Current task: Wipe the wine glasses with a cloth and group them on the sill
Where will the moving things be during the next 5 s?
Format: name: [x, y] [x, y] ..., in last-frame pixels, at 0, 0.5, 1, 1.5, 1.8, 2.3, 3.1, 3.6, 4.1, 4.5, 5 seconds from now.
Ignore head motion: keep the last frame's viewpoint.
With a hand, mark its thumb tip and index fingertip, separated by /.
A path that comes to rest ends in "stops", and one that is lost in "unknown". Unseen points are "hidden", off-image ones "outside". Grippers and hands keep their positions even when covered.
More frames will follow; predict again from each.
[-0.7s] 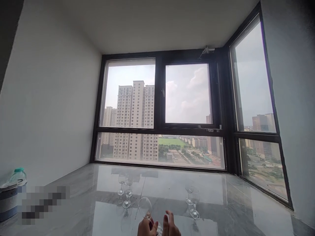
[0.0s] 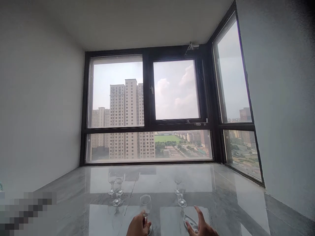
clear stemmed wine glass: [146, 209] [148, 206] [173, 199] [183, 200] [183, 198] stops
left hand: [148, 223]/[148, 219] [152, 220]/[151, 216] [176, 213]/[174, 209] [186, 211]/[185, 208] [187, 211]/[185, 208] [184, 212]/[185, 207] [185, 210]/[187, 210] [184, 209]/[185, 208] stops
right hand: [191, 221]/[193, 207] [197, 223]/[193, 207] [197, 223]/[194, 208] [199, 223]/[195, 210] [198, 222]/[195, 211] [199, 222]/[196, 213] [198, 222]/[195, 214] [198, 222]/[196, 215] stops

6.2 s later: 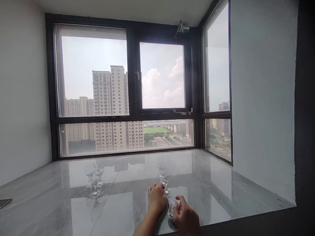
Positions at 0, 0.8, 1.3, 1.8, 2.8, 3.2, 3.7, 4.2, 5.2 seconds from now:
clear stemmed wine glass: [95, 183] [95, 183] [89, 183] [103, 186] [132, 191] stops
left hand: [162, 192]/[165, 189] [103, 188]/[104, 190] [90, 189]/[87, 196] unknown

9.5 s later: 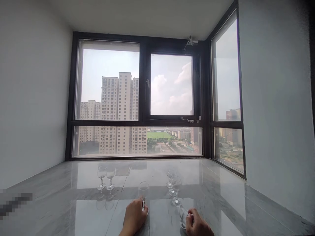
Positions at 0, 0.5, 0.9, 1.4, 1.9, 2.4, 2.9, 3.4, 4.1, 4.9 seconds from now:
small pale gray cloth: [184, 218] [184, 217] [184, 216] [183, 214] [163, 197] [143, 181] [144, 183] hidden hidden hidden
right hand: [191, 215]/[188, 215] [190, 214]/[188, 216] [181, 212]/[185, 212] [185, 217]/[182, 205] unknown

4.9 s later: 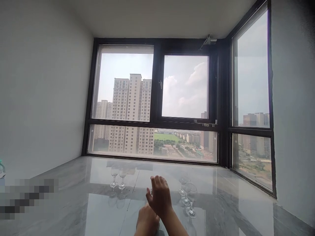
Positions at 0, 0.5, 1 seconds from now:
right hand: [151, 189]/[150, 180] [153, 189]/[152, 171] [154, 190]/[151, 173]

